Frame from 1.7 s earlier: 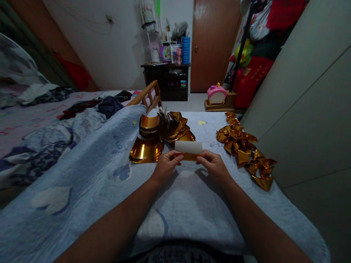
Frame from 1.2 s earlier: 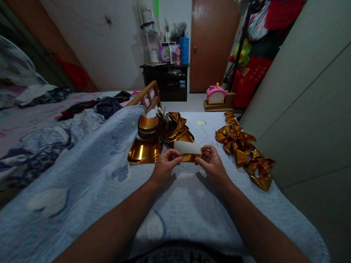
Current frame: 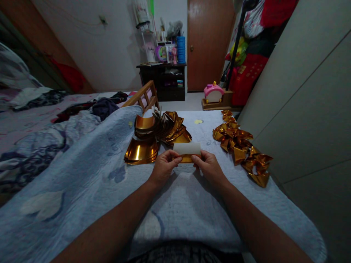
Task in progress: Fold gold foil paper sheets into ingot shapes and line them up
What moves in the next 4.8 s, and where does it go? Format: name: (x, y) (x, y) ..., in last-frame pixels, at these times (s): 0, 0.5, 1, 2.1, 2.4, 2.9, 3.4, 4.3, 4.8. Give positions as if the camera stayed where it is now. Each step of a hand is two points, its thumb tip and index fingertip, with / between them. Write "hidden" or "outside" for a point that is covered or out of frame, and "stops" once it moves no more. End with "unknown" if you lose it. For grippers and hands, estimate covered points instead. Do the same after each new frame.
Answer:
gold foil sheet with white back: (186, 153) (187, 153) (187, 153) (187, 153) (186, 154) (186, 159) (188, 161) (187, 165) (186, 166)
left hand: (184, 158)/(179, 159) (182, 158)/(174, 152) (182, 158)/(176, 152) (179, 156)/(175, 157) (178, 155)/(175, 156) (179, 161)/(176, 149) (178, 164)/(181, 162) (183, 166)/(185, 167) (181, 168)/(183, 169)
right hand: (191, 156)/(190, 157) (192, 157)/(190, 158) (190, 158)/(190, 161) (190, 158)/(192, 162) (192, 157)/(191, 161) (194, 159)/(199, 165) (196, 160)/(196, 151) (192, 163)/(189, 165) (190, 163)/(188, 165)

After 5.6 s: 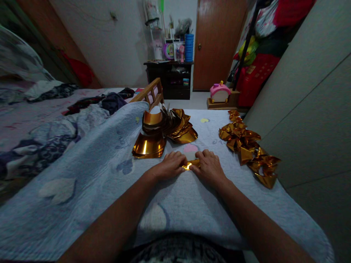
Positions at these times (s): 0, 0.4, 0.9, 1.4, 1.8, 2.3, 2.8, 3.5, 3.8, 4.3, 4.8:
left hand: (185, 168)/(185, 167) (183, 168)/(185, 167) (185, 169)/(185, 167) (187, 167)/(184, 166) (183, 169)/(180, 168) (188, 171)/(187, 165) (187, 163)/(188, 166) (188, 166)/(189, 168) (186, 163)/(188, 166) (185, 160)/(187, 163) (183, 164)/(185, 167)
right hand: (191, 166)/(196, 159) (201, 165)/(205, 154) (205, 157)/(203, 156) (191, 166)/(191, 166) (192, 169)/(192, 167) (192, 168)/(191, 168) (199, 165)/(193, 163) (197, 166)/(194, 168) (199, 168)/(195, 169) (195, 167)/(196, 168) (191, 169)/(193, 171)

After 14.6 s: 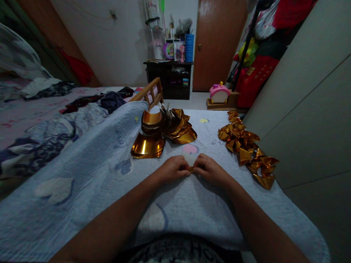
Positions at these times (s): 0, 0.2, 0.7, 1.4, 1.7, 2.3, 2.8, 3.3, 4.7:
gold foil sheet with white back: (191, 169) (191, 169) (192, 169) (191, 169) (192, 169) (192, 168) (192, 165) (195, 166) (192, 156)
left hand: (189, 174)/(188, 175) (188, 176)/(188, 176) (190, 173)/(186, 175) (191, 172)/(187, 173) (191, 172)/(188, 173) (190, 173)/(188, 173) (190, 174)/(188, 171) (189, 173)/(188, 172) (192, 166)/(185, 138)
right hand: (195, 169)/(194, 172) (195, 171)/(195, 175) (195, 169)/(195, 173) (194, 169)/(196, 171) (194, 170)/(196, 171) (194, 168)/(196, 166) (192, 167)/(197, 160) (200, 169)/(201, 157) (196, 166)/(192, 154)

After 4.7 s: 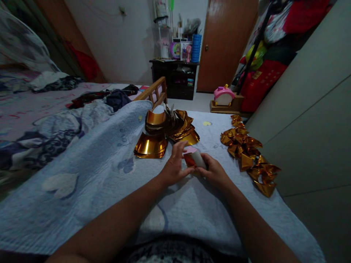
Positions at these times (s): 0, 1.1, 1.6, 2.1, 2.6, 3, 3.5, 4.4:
gold foil sheet with white back: (194, 159) (200, 152) (201, 155) (198, 159) (196, 168) (196, 171) (193, 168) (191, 168)
left hand: (194, 169)/(188, 141) (193, 165)/(188, 145) (188, 163)/(195, 155) (195, 170)/(194, 169) (195, 179)/(196, 179) (195, 178)/(195, 178) (190, 178)/(190, 176) (188, 177)/(188, 178)
right hand: (197, 169)/(194, 157) (199, 163)/(200, 158) (202, 164)/(204, 153) (202, 160)/(208, 147) (201, 163)/(200, 161) (202, 172)/(198, 172) (196, 175)/(193, 176) (194, 174)/(193, 177)

